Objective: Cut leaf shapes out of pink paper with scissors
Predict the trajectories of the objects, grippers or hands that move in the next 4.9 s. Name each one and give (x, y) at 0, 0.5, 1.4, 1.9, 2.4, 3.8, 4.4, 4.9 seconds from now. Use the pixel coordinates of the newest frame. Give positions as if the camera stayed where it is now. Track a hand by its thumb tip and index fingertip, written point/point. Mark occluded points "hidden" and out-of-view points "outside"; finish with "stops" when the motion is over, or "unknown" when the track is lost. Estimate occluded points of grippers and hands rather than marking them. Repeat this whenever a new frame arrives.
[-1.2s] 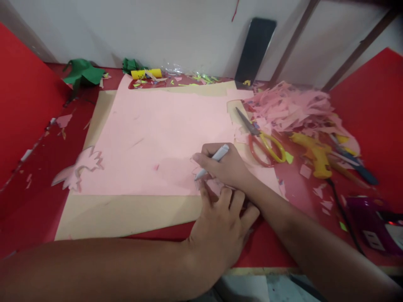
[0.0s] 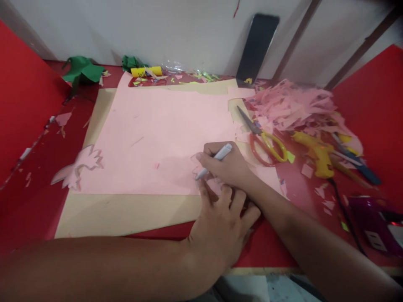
white pen: (213, 162) (214, 159) (211, 159) (220, 156) (216, 156) (212, 161) (235, 139) (230, 143)
right hand: (196, 154)/(215, 164) (197, 151)/(214, 163) (197, 151)/(215, 162) (204, 143)/(217, 159) (199, 144)/(214, 160) (195, 155)/(214, 165) (219, 139)/(217, 146) (226, 158)/(224, 151)

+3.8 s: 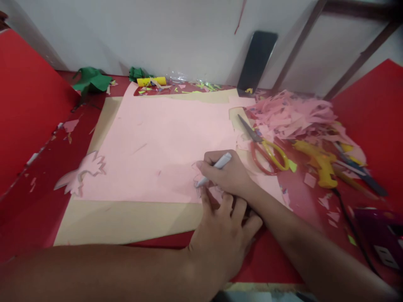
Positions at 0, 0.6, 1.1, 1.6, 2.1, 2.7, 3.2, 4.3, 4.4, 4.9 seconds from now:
white pen: (213, 170) (236, 148) (231, 152) (230, 155) (218, 156) (212, 155) (215, 152) (238, 173) (238, 173) (257, 133)
pink paper leaf template: (212, 185) (212, 185) (212, 185) (212, 185) (212, 185) (212, 185) (212, 185) (213, 177) stops
left hand: (251, 231)/(254, 213) (253, 233)/(251, 212) (256, 235)/(257, 209) (257, 235)/(257, 209) (257, 234)/(258, 208) (256, 233)/(259, 208) (254, 232)/(257, 207) (196, 172)/(200, 162) (195, 172)/(199, 162) (229, 205)/(228, 173)
right hand: (197, 164)/(216, 174) (220, 149)/(219, 155) (227, 166)/(225, 159) (227, 167)/(225, 163) (213, 165)/(213, 161) (206, 168)/(206, 162) (206, 163)/(209, 157) (225, 184)/(223, 176) (224, 183)/(222, 177) (256, 116)/(236, 130)

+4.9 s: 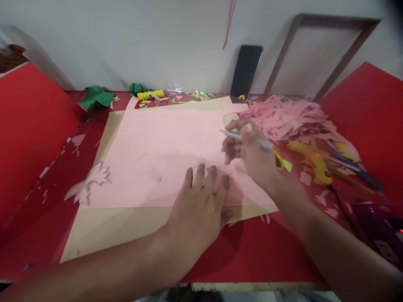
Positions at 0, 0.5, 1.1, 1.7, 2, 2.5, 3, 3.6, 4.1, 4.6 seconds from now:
white pen: (246, 138) (212, 153) (204, 160) (209, 158) (212, 158) (216, 157) (220, 158) (224, 158) (237, 154) (222, 154)
left hand: (228, 207)/(225, 176) (230, 218)/(223, 183) (231, 218)/(222, 186) (231, 216)/(219, 182) (229, 214)/(217, 181) (226, 211)/(216, 182) (227, 212)/(213, 178) (226, 210)/(212, 174) (226, 210)/(212, 176) (224, 210)/(212, 178)
right hand: (242, 124)/(228, 136) (196, 145)/(208, 159) (188, 156)/(201, 167) (194, 151)/(208, 164) (197, 150)/(211, 163) (202, 150)/(218, 162) (206, 153)/(222, 162) (213, 153)/(230, 161) (222, 142)/(233, 159) (207, 142)/(212, 159)

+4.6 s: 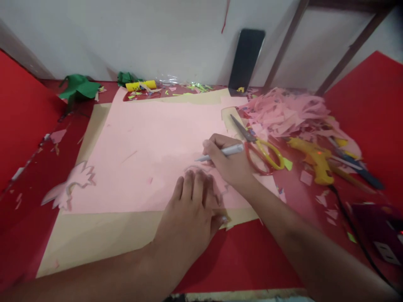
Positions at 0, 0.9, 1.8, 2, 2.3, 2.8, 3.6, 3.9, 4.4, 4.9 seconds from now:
white pen: (219, 154) (203, 161) (204, 159) (209, 156) (211, 156) (215, 154) (223, 155) (224, 156) (224, 155) (231, 154)
left hand: (221, 212)/(208, 178) (224, 214)/(208, 180) (224, 209)/(207, 177) (225, 210)/(207, 176) (223, 209)/(208, 174) (222, 207)/(207, 174) (216, 202)/(205, 174) (216, 202)/(204, 174) (218, 202)/(204, 173) (218, 205)/(207, 176)
right hand: (202, 140)/(208, 159) (185, 154)/(199, 167) (190, 149)/(204, 163) (193, 148)/(207, 161) (196, 147)/(211, 160) (202, 147)/(219, 159) (208, 148)/(227, 158) (209, 148)/(227, 159) (212, 148)/(231, 158) (217, 141)/(229, 158)

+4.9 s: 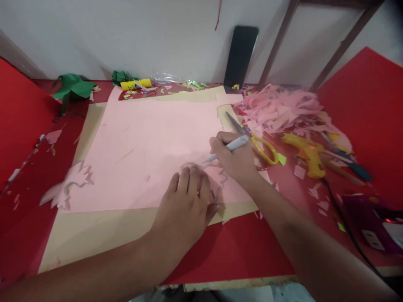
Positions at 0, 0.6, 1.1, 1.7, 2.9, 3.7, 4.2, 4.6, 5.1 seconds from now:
white pen: (225, 150) (201, 157) (199, 160) (197, 162) (199, 163) (197, 161) (199, 161) (197, 161) (228, 145)
left hand: (215, 200)/(203, 173) (218, 207)/(207, 178) (219, 208)/(208, 179) (219, 209)/(207, 180) (218, 209)/(208, 181) (220, 210)/(209, 182) (219, 209)/(207, 182) (219, 209)/(206, 182) (211, 192)/(205, 179)
right hand: (212, 138)/(224, 154) (188, 146)/(202, 162) (185, 150)/(200, 165) (183, 152)/(200, 166) (184, 153)/(202, 167) (178, 154)/(196, 168) (179, 155)/(199, 166) (179, 154)/(199, 166) (221, 124)/(214, 145)

